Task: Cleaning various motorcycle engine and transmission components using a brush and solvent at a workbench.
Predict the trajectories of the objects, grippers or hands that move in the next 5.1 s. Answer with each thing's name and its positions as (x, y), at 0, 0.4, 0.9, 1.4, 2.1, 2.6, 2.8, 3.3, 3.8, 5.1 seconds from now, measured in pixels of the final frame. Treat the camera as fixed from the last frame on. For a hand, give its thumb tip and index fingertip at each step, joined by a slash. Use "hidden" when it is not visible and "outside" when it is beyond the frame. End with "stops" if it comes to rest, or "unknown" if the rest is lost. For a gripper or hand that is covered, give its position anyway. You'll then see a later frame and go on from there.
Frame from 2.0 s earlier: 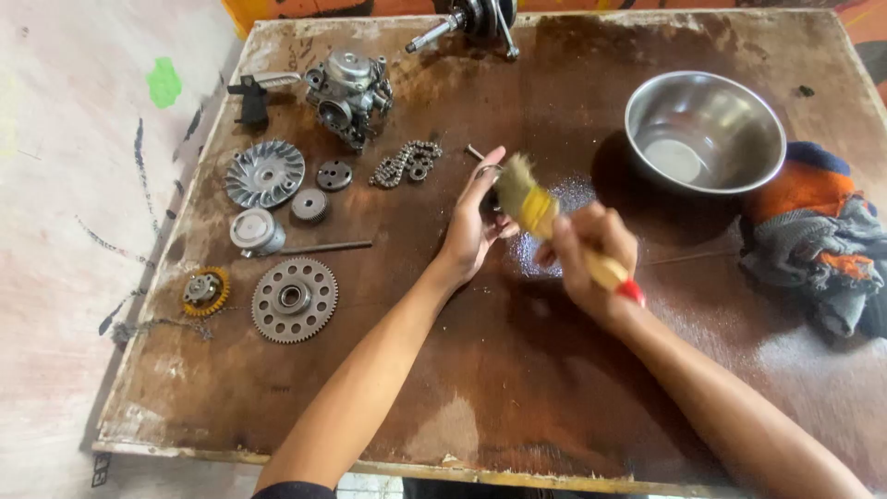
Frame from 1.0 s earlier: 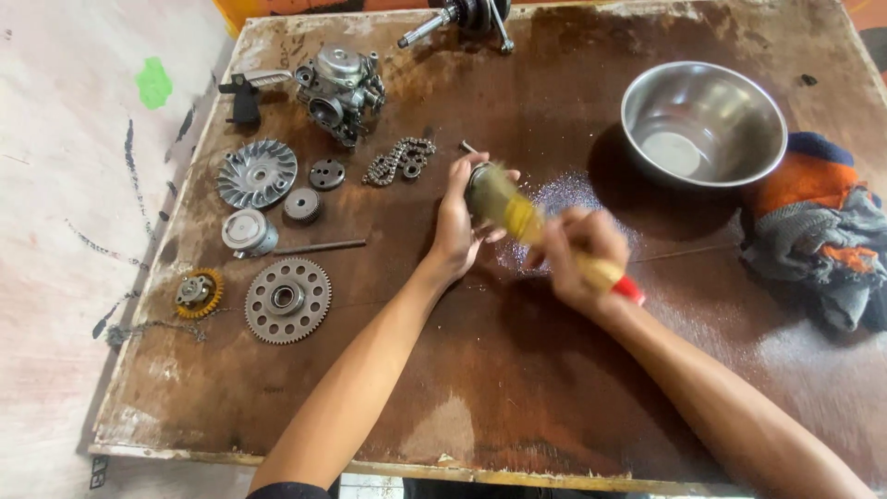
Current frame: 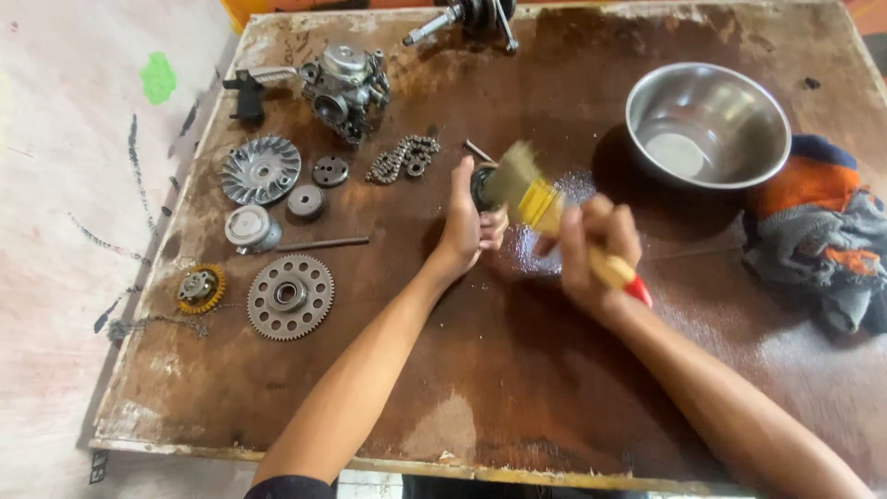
yellow paintbrush with red tip: (559, 225) (534, 254) (536, 252) (547, 237) (538, 250) (540, 238) (538, 245) (751, 114) (752, 105) (558, 248)
black cylindrical part with gray cap: (484, 186) (484, 184) (491, 179) (478, 181) (497, 181) (482, 182) (482, 182) (499, 197) (501, 193) (489, 183)
left hand: (468, 161)/(485, 210) (456, 159)/(502, 174) (462, 159)/(510, 168) (458, 155)/(480, 159) (471, 157)/(505, 143) (458, 156)/(495, 172) (455, 152)/(492, 164) (481, 159)/(502, 178) (481, 156)/(507, 178) (461, 151)/(500, 164)
right hand: (566, 215)/(583, 228) (531, 244)/(550, 256) (536, 243)/(554, 253) (547, 227)/(567, 239) (535, 234)/(553, 248) (542, 228)/(557, 246) (533, 237)/(555, 251) (751, 88)/(768, 113) (753, 80)/(769, 96) (560, 230)/(578, 246)

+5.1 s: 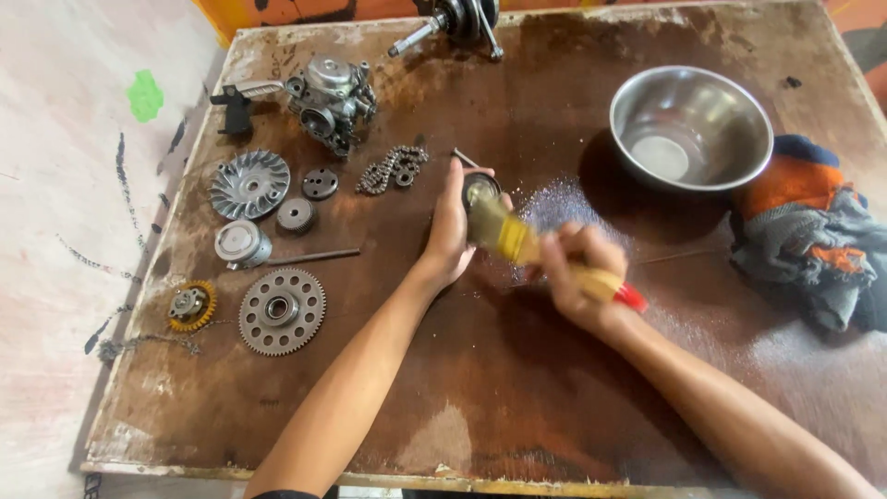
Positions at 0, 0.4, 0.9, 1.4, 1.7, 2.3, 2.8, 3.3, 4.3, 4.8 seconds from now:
yellow paintbrush with red tip: (547, 256) (571, 224) (568, 222) (551, 249) (550, 253) (557, 239) (553, 239) (551, 248) (541, 261) (550, 247)
left hand: (450, 162)/(490, 173) (460, 164)/(498, 177) (471, 168)/(513, 170) (454, 164)/(507, 167) (435, 157)/(494, 169) (450, 161)/(510, 166) (461, 166)/(512, 167) (451, 162)/(505, 170) (451, 166)/(498, 164) (447, 167)/(489, 177)
right hand: (549, 238)/(568, 254) (576, 208)/(586, 223) (572, 210)/(585, 223) (553, 238)/(568, 252) (554, 241)/(565, 258) (556, 226)/(573, 242) (557, 230)/(575, 245) (555, 240)/(570, 255) (543, 258)/(552, 268) (557, 233)/(557, 255)

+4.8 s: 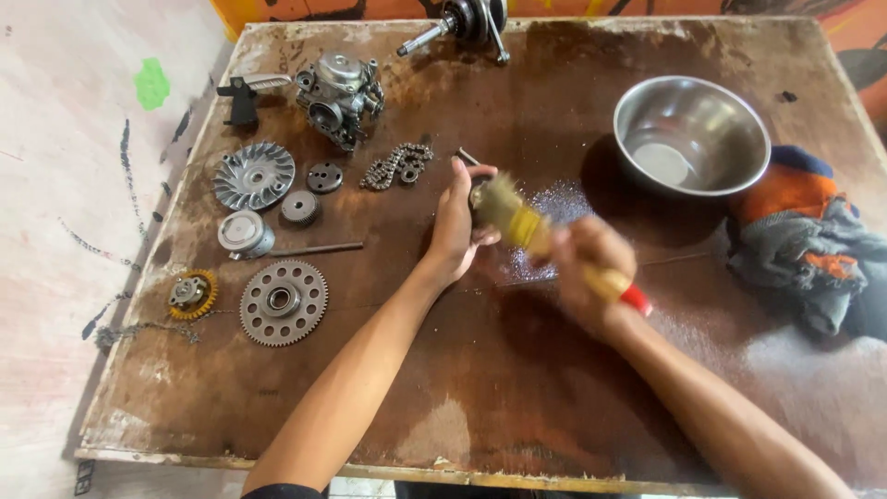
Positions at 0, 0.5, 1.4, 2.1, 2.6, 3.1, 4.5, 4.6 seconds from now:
yellow paintbrush with red tip: (554, 245) (558, 238) (555, 239) (560, 238) (573, 223) (557, 240) (579, 225) (554, 249)
left hand: (454, 163)/(495, 175) (482, 174)/(501, 158) (473, 172)/(505, 162) (478, 172)/(523, 151) (486, 175)/(497, 144) (463, 162)/(488, 138) (483, 173)/(494, 159) (479, 169)/(499, 160)
right hand: (561, 232)/(561, 254) (561, 228)/(571, 244) (561, 229)/(563, 243) (565, 224)/(572, 238) (573, 213)/(581, 223) (562, 232)/(576, 243) (578, 211)/(587, 228) (556, 229)/(567, 248)

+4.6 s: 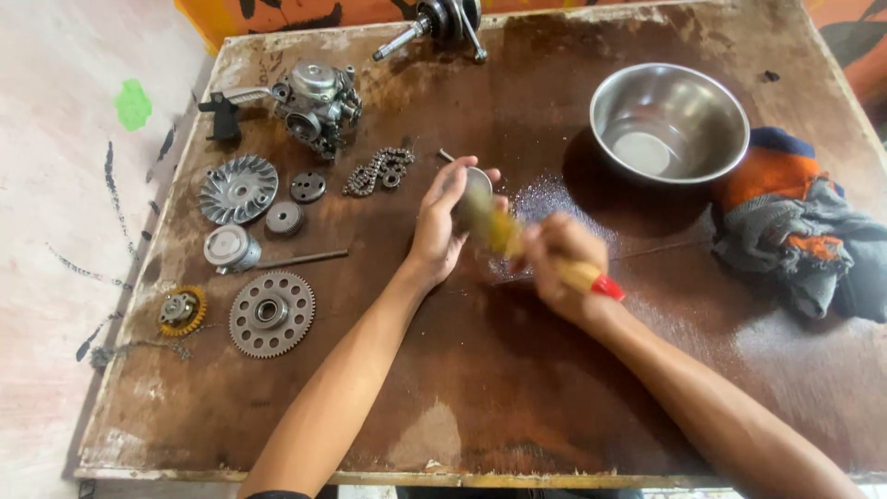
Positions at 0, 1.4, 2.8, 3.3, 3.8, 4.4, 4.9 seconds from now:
yellow paintbrush with red tip: (531, 248) (544, 239) (541, 225) (543, 228) (535, 241) stops
left hand: (456, 173)/(476, 163) (458, 168)/(495, 170) (424, 168)/(487, 179) (426, 176)/(487, 183) (418, 174)/(487, 184) (438, 178)/(493, 184) (460, 179)/(482, 168)
right hand: (531, 229)/(543, 246) (547, 229)/(565, 240) (542, 214)/(552, 222) (541, 222)/(553, 225) (537, 232)/(551, 248) (543, 223)/(555, 239) (541, 228)/(551, 236)

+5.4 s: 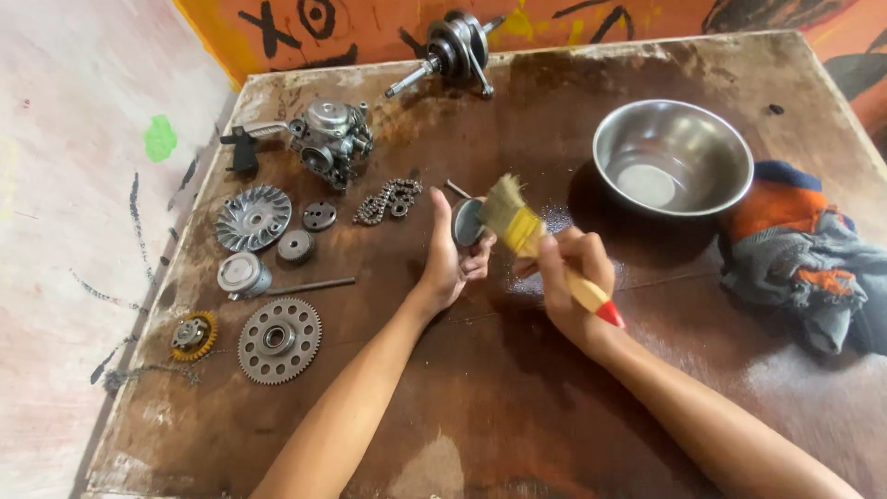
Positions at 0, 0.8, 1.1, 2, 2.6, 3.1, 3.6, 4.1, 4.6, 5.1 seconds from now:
yellow paintbrush with red tip: (546, 249) (636, 185) (638, 107) (553, 82) (543, 155) (380, 222) (486, 206) (676, 174) (564, 234) (558, 275)
black cylindrical part with gray cap: (470, 223) (504, 189) (553, 100) (544, 120) (555, 111) (570, 100) stops
silver piston: (244, 274) (244, 274) (244, 274) (244, 274) (244, 274) (282, 262) (320, 250) (478, 238) (478, 245) (459, 236)
left hand: (429, 194)/(491, 206) (529, 165)/(521, 177) (573, 99)/(586, 93) (545, 115)/(521, 81) (421, 195)/(417, 168) (343, 262)/(328, 209) (333, 207)/(370, 219) (457, 204)/(503, 230) (459, 216)/(497, 236) (440, 214)/(485, 214)
right hand: (544, 243)/(557, 250) (583, 152)/(587, 174) (583, 108)/(569, 100) (559, 111)/(572, 112) (517, 122)/(535, 134) (362, 202)/(371, 210) (489, 174)/(498, 200) (670, 150)/(698, 161) (571, 221)/(576, 233) (560, 271)/(565, 284)

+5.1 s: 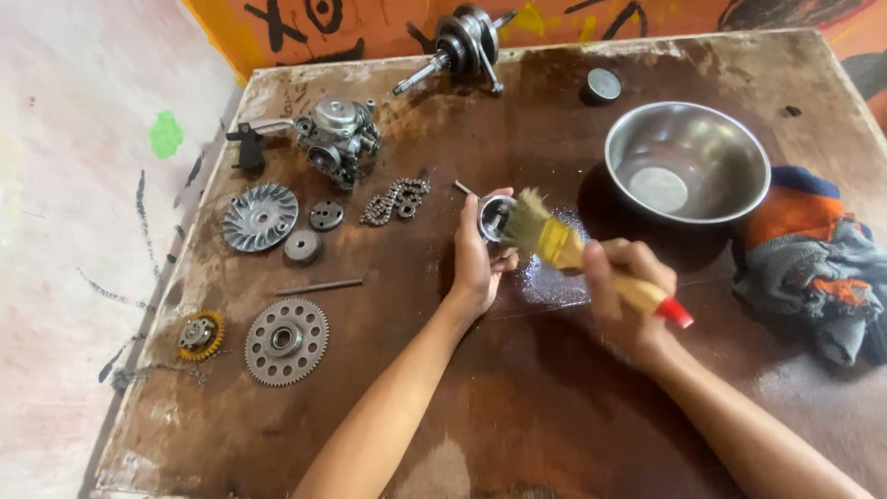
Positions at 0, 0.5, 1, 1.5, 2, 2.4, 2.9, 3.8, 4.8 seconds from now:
yellow paintbrush with red tip: (589, 259) (582, 256) (587, 251) (591, 246) (586, 248) (585, 252) (582, 261) (582, 264) (573, 273)
left hand: (470, 200)/(513, 201) (477, 201)/(520, 204) (484, 201)/(522, 205) (485, 200)/(521, 197) (484, 189)/(520, 193) (474, 195)/(511, 195) (484, 198)/(518, 202) stops
right hand: (591, 254)/(596, 268) (587, 253)/(592, 263) (594, 243)/(596, 257) (596, 236)/(599, 248) (592, 231)/(603, 258) (564, 249)/(580, 254) (565, 256)/(580, 265) (582, 246)/(591, 251) (580, 248)/(598, 262)

